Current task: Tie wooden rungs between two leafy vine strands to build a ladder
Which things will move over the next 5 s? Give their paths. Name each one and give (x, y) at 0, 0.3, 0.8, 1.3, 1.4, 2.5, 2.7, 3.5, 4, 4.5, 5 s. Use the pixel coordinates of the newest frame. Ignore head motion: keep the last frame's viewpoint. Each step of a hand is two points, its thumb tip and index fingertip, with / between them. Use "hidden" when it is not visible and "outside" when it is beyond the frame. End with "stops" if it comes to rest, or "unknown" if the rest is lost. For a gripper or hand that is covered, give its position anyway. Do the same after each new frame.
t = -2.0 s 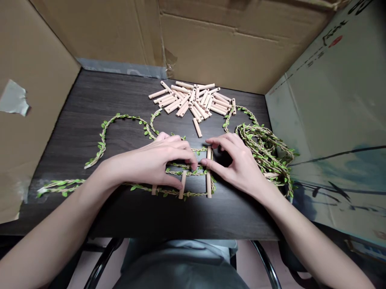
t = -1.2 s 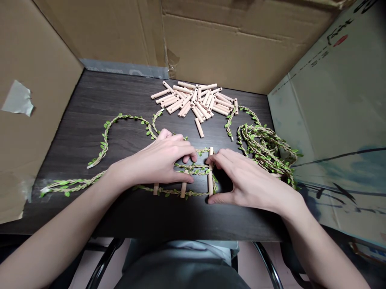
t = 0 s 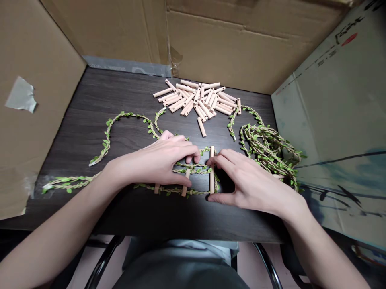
leafy vine strand with one wooden rung: (203, 150) (203, 150) (203, 151) (191, 151) (191, 151) (191, 151) (191, 151) (191, 151) (191, 151) (199, 151) (202, 150)
left hand: (195, 186)/(195, 166) (194, 185)/(195, 167) (191, 187)/(193, 171) (189, 184)/(189, 177) (189, 184)/(188, 176) (179, 186)/(169, 191) (179, 184)/(172, 191) (179, 184)/(171, 191) (179, 185)/(170, 190) (183, 158)/(190, 159) (193, 162)/(198, 164)
right hand: (210, 197)/(211, 171) (210, 197)/(211, 171) (210, 197)/(211, 171) (210, 196)/(211, 170) (210, 196)/(211, 170) (182, 198)/(188, 174) (182, 196)/(186, 174) (184, 193)/(187, 167) (183, 196)/(188, 168) (214, 157)/(213, 159) (214, 159)/(213, 160)

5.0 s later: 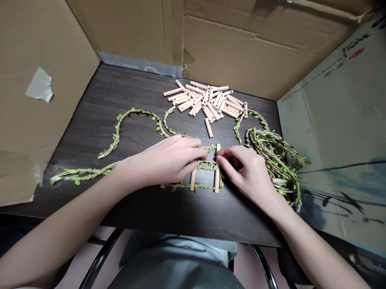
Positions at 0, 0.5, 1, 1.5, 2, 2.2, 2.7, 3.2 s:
leafy vine strand with one wooden rung: (209, 149) (210, 149) (211, 148) (209, 148) (206, 148) (206, 148) (206, 149) (199, 148)
left hand: (200, 161)/(203, 162) (202, 166)/(205, 162) (205, 168)/(202, 163) (200, 161)/(200, 161) (189, 159)/(196, 161) (188, 159)/(195, 161) (188, 158)/(194, 162) (191, 137)/(196, 137)
right hand: (220, 158)/(219, 160) (220, 159)/(218, 160) (213, 172)/(214, 163) (213, 172)/(214, 164) (213, 171)/(214, 164) (213, 171)/(215, 165) (213, 172)/(215, 165) (218, 149)/(214, 146)

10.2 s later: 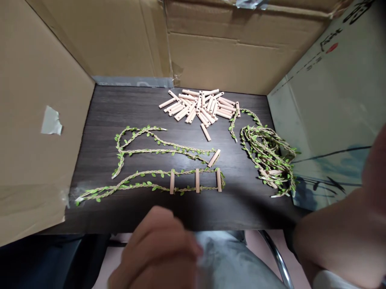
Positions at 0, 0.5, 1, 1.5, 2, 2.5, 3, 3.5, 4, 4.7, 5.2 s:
leafy vine strand with one wooden rung: (169, 149) (193, 154) (197, 155) (196, 155) (196, 153) (197, 153) (197, 151) (169, 144) (171, 145) (193, 151) (194, 153)

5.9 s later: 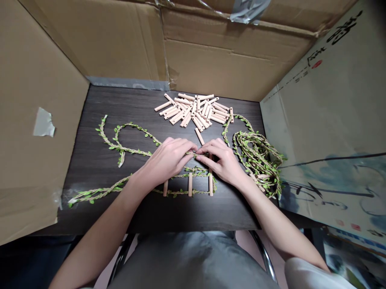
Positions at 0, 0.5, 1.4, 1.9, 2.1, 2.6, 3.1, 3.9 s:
leafy vine strand with one wooden rung: (193, 155) (195, 153) (197, 149) (197, 148) (197, 149) (197, 150) (197, 150) (182, 149)
left hand: (193, 154)/(196, 153) (194, 151)/(195, 153) (195, 149)/(196, 150) (200, 151)/(198, 143) (201, 151)/(199, 145) (200, 151)/(198, 149) (200, 151)/(198, 150) (176, 134)/(172, 144)
right hand: (197, 158)/(196, 156) (197, 157)/(198, 158) (200, 153)/(196, 154) (200, 155)/(193, 151) (199, 156)/(192, 152) (198, 155)/(198, 145) (197, 154)/(197, 152) (199, 153)/(200, 156)

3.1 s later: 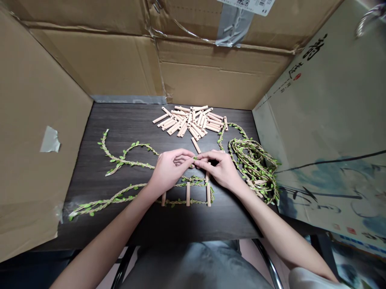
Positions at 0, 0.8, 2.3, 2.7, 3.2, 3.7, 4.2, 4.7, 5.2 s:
leafy vine strand with one wooden rung: (194, 159) (179, 159) (184, 155) (188, 158) (189, 156) stops
left hand: (196, 160)/(195, 159) (173, 145)/(170, 154) (186, 163)/(180, 164) (192, 163)/(189, 164) (192, 162)/(190, 163) (191, 161)/(190, 167) (190, 159)/(193, 164) (191, 160)/(191, 161) (191, 161)/(192, 165)

